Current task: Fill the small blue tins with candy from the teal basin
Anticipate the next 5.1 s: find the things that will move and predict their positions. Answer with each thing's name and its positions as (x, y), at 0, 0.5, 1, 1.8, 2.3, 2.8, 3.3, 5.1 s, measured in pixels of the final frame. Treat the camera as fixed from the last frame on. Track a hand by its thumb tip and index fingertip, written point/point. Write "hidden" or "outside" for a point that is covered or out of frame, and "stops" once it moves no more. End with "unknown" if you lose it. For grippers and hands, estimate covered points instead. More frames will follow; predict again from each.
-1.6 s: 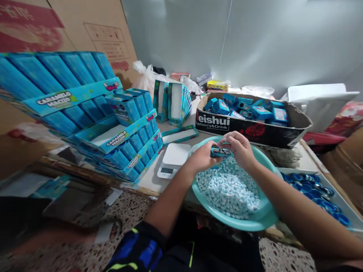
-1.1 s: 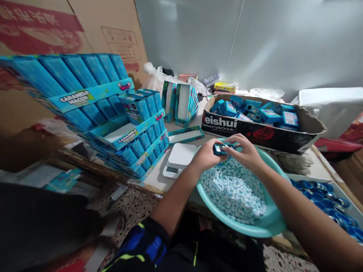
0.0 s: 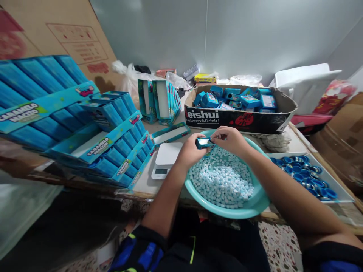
small blue candy tin: (204, 142) (204, 141) (197, 135) (168, 145) stops
left hand: (209, 149)/(206, 139) (210, 148)/(205, 138) (205, 138)/(196, 130) (161, 140)/(158, 131) (142, 136)/(150, 133) (149, 136)/(156, 134) (158, 138)/(164, 134) unknown
right hand: (210, 139)/(211, 141) (208, 138)/(211, 137) (202, 151)/(207, 150) (212, 174)/(209, 170) (213, 160)/(209, 160) (210, 179)/(204, 168) (210, 174)/(205, 171) (211, 145)/(211, 150)

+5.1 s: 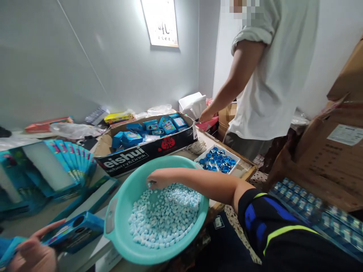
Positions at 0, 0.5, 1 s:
right hand: (153, 188)/(154, 194) (154, 222)/(153, 219) (161, 229)/(154, 225)

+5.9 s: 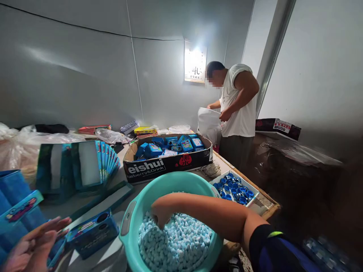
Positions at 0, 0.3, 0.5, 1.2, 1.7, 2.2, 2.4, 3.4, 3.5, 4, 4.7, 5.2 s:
right hand: (159, 231)/(164, 228) (163, 203)/(165, 206) unknown

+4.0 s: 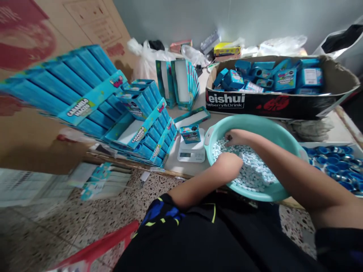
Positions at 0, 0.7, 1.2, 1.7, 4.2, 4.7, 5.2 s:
left hand: (234, 168)/(234, 170) (237, 175)/(234, 173) unknown
right hand: (227, 147)/(226, 143) (230, 156)/(228, 156) (231, 154)/(229, 154) (230, 153)/(228, 153) (232, 117)/(229, 117) (232, 116)/(230, 117) (229, 119)/(229, 118)

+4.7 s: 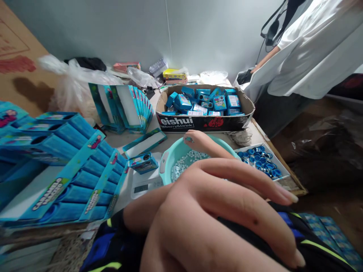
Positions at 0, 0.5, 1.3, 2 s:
left hand: (211, 261)/(214, 241) (208, 188)/(211, 183) (198, 185)/(203, 184) (198, 171)/(205, 172)

